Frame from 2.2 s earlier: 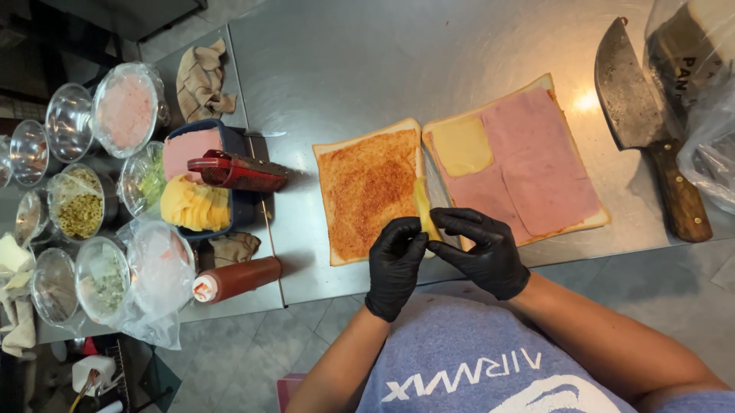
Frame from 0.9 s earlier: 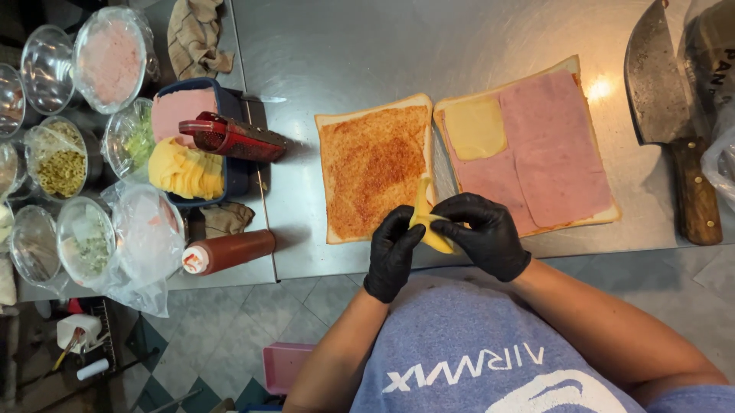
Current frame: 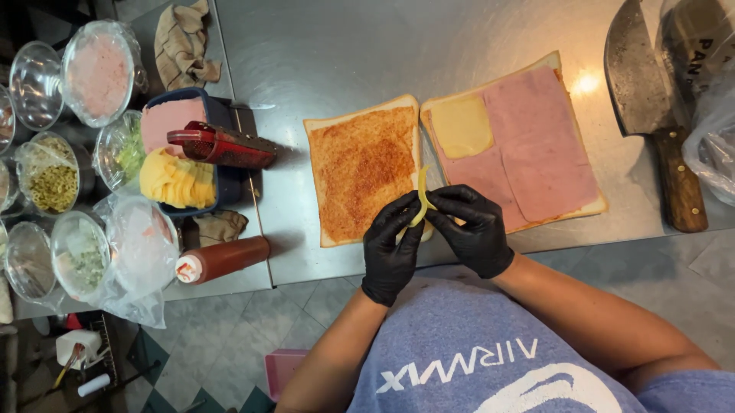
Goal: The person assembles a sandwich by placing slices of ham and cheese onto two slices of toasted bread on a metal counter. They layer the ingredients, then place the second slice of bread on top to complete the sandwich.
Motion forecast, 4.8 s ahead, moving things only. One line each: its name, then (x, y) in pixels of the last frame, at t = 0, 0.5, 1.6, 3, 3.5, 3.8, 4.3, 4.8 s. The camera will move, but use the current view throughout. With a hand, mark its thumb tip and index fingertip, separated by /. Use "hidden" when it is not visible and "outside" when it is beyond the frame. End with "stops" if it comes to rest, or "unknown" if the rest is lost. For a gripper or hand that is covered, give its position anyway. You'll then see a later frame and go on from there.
stack of yellow cheese slices: (421, 197) (423, 209) (389, 194) (432, 219) (454, 200) (448, 204) (446, 211) (444, 215)
yellow cheese slice: hidden hidden (494, 175) (536, 103) stops
left hand: (420, 219)/(417, 201) (403, 211)/(400, 198) (359, 196)/(360, 188) (406, 211)/(404, 198) (444, 242)/(434, 205) (416, 229)/(417, 207) (412, 211)/(410, 197) (414, 218)/(410, 202)
right hand: (424, 210)/(428, 196) (441, 197)/(439, 183) (515, 168)/(517, 162) (460, 217)/(464, 175) (471, 202)/(483, 178) (466, 209)/(479, 178) (459, 212)/(468, 182) (458, 216)/(468, 186)

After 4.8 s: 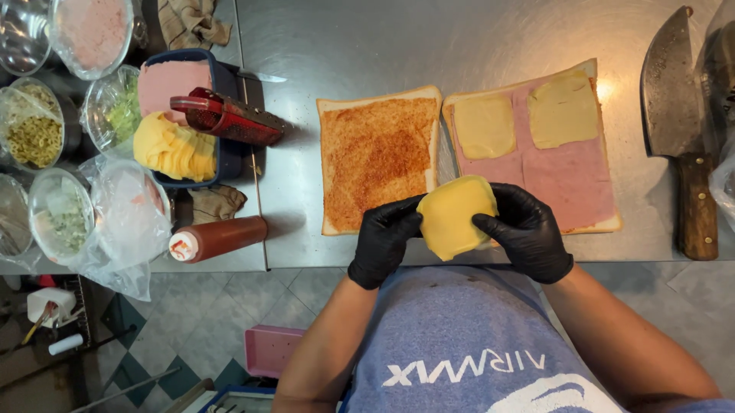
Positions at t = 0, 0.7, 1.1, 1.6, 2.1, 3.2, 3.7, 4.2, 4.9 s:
stack of yellow cheese slices: (456, 216) (451, 230) (440, 202) (429, 202) (427, 202) (439, 198) (435, 197) (438, 195) (434, 229)
left hand: (424, 215)/(421, 197) (423, 228)/(420, 209) (438, 220)/(427, 206) (416, 211)/(408, 199) (432, 216)/(417, 185) (428, 222)/(429, 207) (427, 198)/(427, 182) (425, 205)/(427, 188) (427, 215)/(437, 209)
right hand: (471, 218)/(484, 188) (459, 230)/(468, 202) (432, 231)/(448, 198) (441, 212)/(450, 198) (433, 219)/(437, 212) (436, 213)/(449, 186) (439, 196)/(450, 185) (437, 209)/(448, 185) (445, 207)/(448, 200)

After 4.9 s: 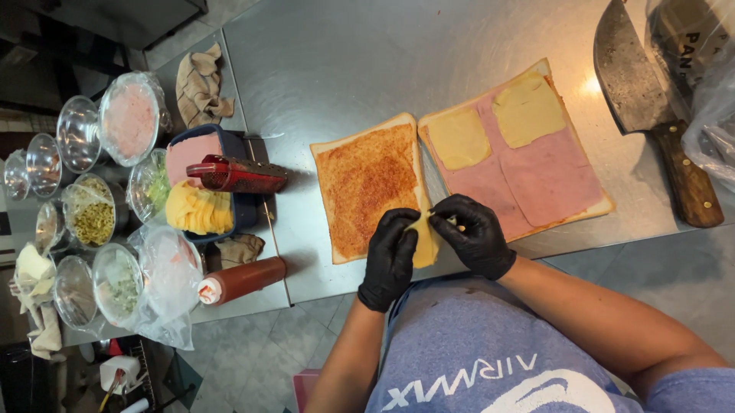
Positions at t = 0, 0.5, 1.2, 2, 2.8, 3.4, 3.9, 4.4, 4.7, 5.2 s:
stack of yellow cheese slices: (423, 240) (419, 226) (412, 224) (396, 220) (375, 211) (388, 213) (393, 214) (401, 218) (411, 220) (420, 223)
yellow cheese slice: hidden hidden hidden (469, 218) (479, 192) (488, 207) (489, 208) (479, 201) stops
left hand: (410, 227)/(421, 221) (398, 228)/(407, 212) (387, 223)/(388, 217) (360, 223)/(362, 215) (374, 223)/(359, 201) (361, 209)/(364, 204) (363, 211)/(367, 206) (381, 217)/(386, 217) (409, 221)/(408, 212) (419, 233)/(419, 226)
right hand: (431, 218)/(433, 211) (420, 224)/(430, 216) (424, 223)/(439, 216) (474, 214)/(476, 203) (489, 199)/(497, 193) (504, 228)/(515, 210) (510, 224)/(519, 207) (515, 215)/(522, 195) (410, 234)/(412, 217) (420, 240)/(429, 227)

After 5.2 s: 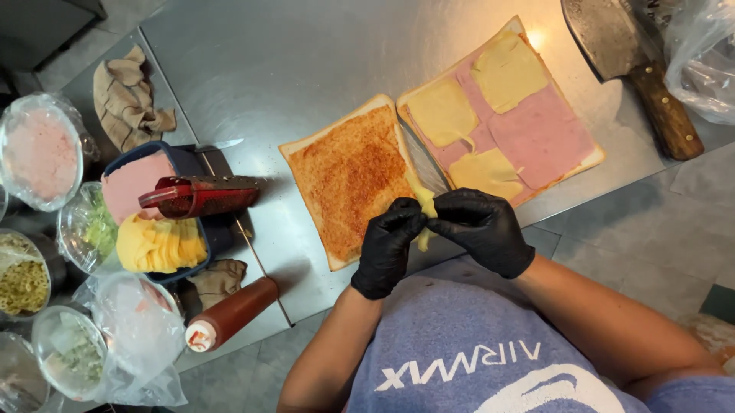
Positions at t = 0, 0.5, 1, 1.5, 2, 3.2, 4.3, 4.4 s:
stack of yellow cheese slices: (424, 206) (427, 207) (431, 201) (428, 202) (419, 195) (435, 218) (488, 164) (498, 165)
yellow cheese slice: hidden hidden hidden (452, 197) (467, 182) (552, 156) (546, 127) (546, 127)
left hand: (423, 217)/(420, 210) (418, 205)/(413, 200) (415, 199)/(416, 196) (407, 195)/(413, 192) (387, 201)/(394, 189) (407, 227)/(406, 225) (516, 178)/(497, 165) (522, 178)/(492, 166)
right hand: (430, 224)/(437, 208) (438, 212)/(440, 195) (445, 199)/(450, 184) (453, 189)/(453, 173) (484, 171)/(485, 153) (553, 132)/(535, 148) (515, 189)/(503, 167) (519, 176)/(509, 167)

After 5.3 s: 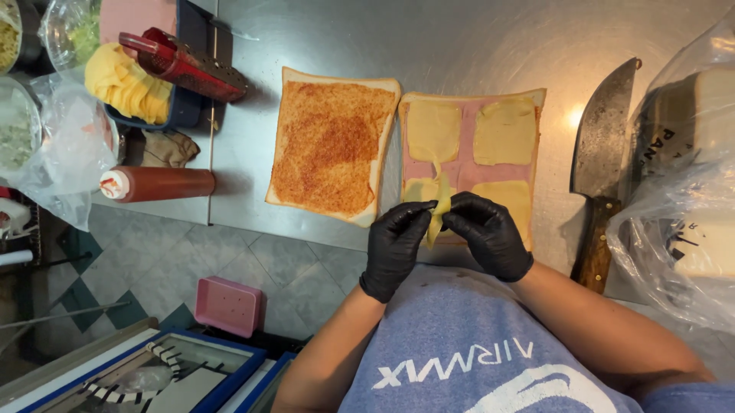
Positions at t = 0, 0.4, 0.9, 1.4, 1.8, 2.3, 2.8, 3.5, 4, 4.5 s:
stack of yellow cheese slices: (439, 209) (445, 204) (431, 206) (436, 221) (428, 206) (430, 199) (433, 215) (428, 221) (428, 213) (432, 212)
left hand: (429, 212)/(427, 207) (446, 246)/(435, 206) (415, 213)/(413, 207) (427, 230)/(417, 208) (451, 239)/(433, 212) (413, 216)/(411, 181) (421, 219)/(416, 208) (426, 230)/(419, 219) (426, 230)/(422, 223) (437, 236)/(415, 210)
right hand: (437, 217)/(441, 209) (443, 224)/(454, 198) (432, 233)/(441, 211) (436, 241)/(441, 216) (451, 221)/(448, 217) (432, 243)/(438, 215) (431, 242)/(442, 212) (431, 245)/(436, 229) (436, 236)/(437, 220) (454, 220)/(438, 203)

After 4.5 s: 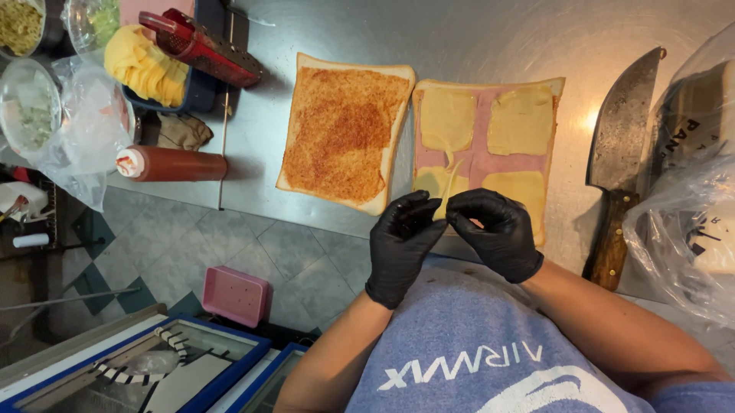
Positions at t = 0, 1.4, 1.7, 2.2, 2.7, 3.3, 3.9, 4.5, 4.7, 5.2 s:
stack of yellow cheese slices: (444, 200) (442, 201) (443, 197) (440, 193) (415, 196) (437, 201) (441, 211) (420, 209) (421, 212) (431, 206)
yellow cheese slice: hidden hidden hidden hidden (474, 183) (502, 198) (466, 210) (539, 175) (504, 169) (515, 151)
left hand: (449, 223)/(428, 196) (423, 201)/(415, 180) (442, 211)/(429, 201) (432, 204)/(424, 197) (399, 187)/(396, 180) (437, 213)/(429, 190) (455, 219)/(446, 204) (409, 205)/(402, 193) (411, 208)/(405, 196) (419, 203)/(416, 192)
right hand: (466, 208)/(450, 191) (452, 201)/(455, 192) (448, 204)/(452, 190) (446, 203)/(458, 192) (489, 176)/(497, 167) (507, 182)/(512, 162) (467, 191)/(466, 173) (536, 162)/(543, 149) (515, 154)/(528, 139) (471, 184)/(472, 161)

